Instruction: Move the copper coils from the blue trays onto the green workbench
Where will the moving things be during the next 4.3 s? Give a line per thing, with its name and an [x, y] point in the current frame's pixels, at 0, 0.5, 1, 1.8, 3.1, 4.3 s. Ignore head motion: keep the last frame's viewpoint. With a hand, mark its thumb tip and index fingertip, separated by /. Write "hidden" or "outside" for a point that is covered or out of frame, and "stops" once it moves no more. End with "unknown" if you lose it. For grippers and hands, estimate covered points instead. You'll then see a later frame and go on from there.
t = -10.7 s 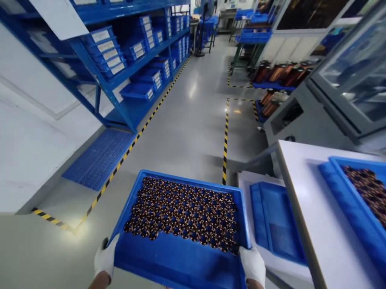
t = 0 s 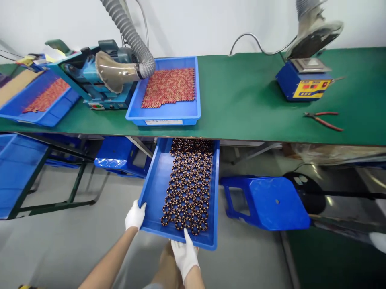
blue tray of dark copper coils: [183, 191] [178, 193] [186, 191] [167, 215] [151, 226] [151, 226]
blue plastic stool: [268, 202] [268, 202] [264, 177] [228, 186] hidden hidden
left hand: [144, 202]/[140, 202] [140, 218]/[139, 223] [179, 233]/[177, 237] outside [179, 254]/[172, 249] [178, 252]/[173, 252]

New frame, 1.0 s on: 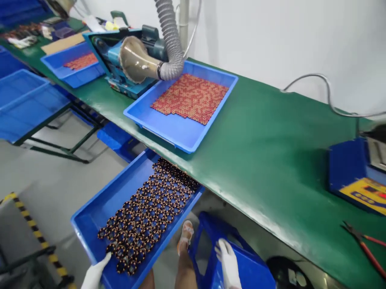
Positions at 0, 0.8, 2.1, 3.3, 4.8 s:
blue tray of dark copper coils: [138, 217] [80, 246] [55, 250] stops
blue plastic stool: [232, 261] [184, 242] hidden hidden hidden
left hand: [109, 252]/[110, 252] outside [94, 275]/[96, 262] [94, 272]/[95, 266] [105, 248]/[107, 243]
right hand: [218, 238]/[217, 238] [168, 182]/[175, 179] [144, 198]/[148, 192] [142, 202]/[139, 201] [152, 184]/[149, 186]

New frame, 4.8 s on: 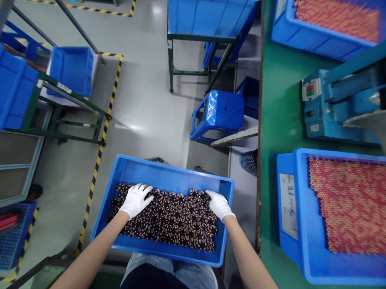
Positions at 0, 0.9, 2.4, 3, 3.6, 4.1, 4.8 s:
left hand: [152, 194]/[152, 188] [136, 208]/[135, 197] [122, 202]/[130, 193] [113, 240]/[113, 226] [118, 232]/[112, 223] [112, 215]/[116, 204] [125, 203]/[127, 196]
right hand: [214, 200]/[205, 190] [200, 203]/[203, 196] [199, 200]/[201, 196] stops

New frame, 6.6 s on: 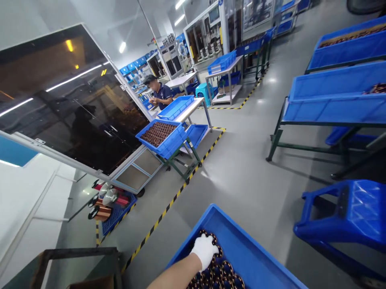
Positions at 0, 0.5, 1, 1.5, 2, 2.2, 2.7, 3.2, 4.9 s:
handful of copper coils: [208, 243] [206, 235] outside hidden hidden hidden hidden hidden hidden
handful of copper coils: hidden hidden hidden hidden hidden outside [198, 268] [197, 260] hidden
left hand: [206, 264]/[217, 253] [209, 243]/[216, 243] outside unknown

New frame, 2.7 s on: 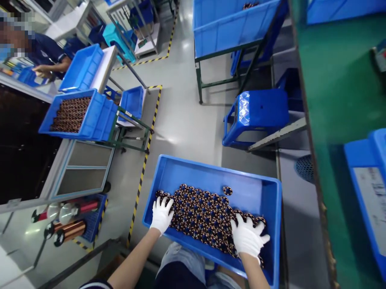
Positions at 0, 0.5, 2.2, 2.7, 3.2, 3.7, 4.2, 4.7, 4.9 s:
handful of copper coils: hidden hidden hidden [193, 200] [186, 194] [187, 193] [182, 185] stops
handful of copper coils: hidden hidden hidden [228, 211] [219, 201] [219, 200] [222, 196] [224, 193] [226, 195]
left hand: [171, 210]/[172, 199] [164, 204]/[173, 199] unknown

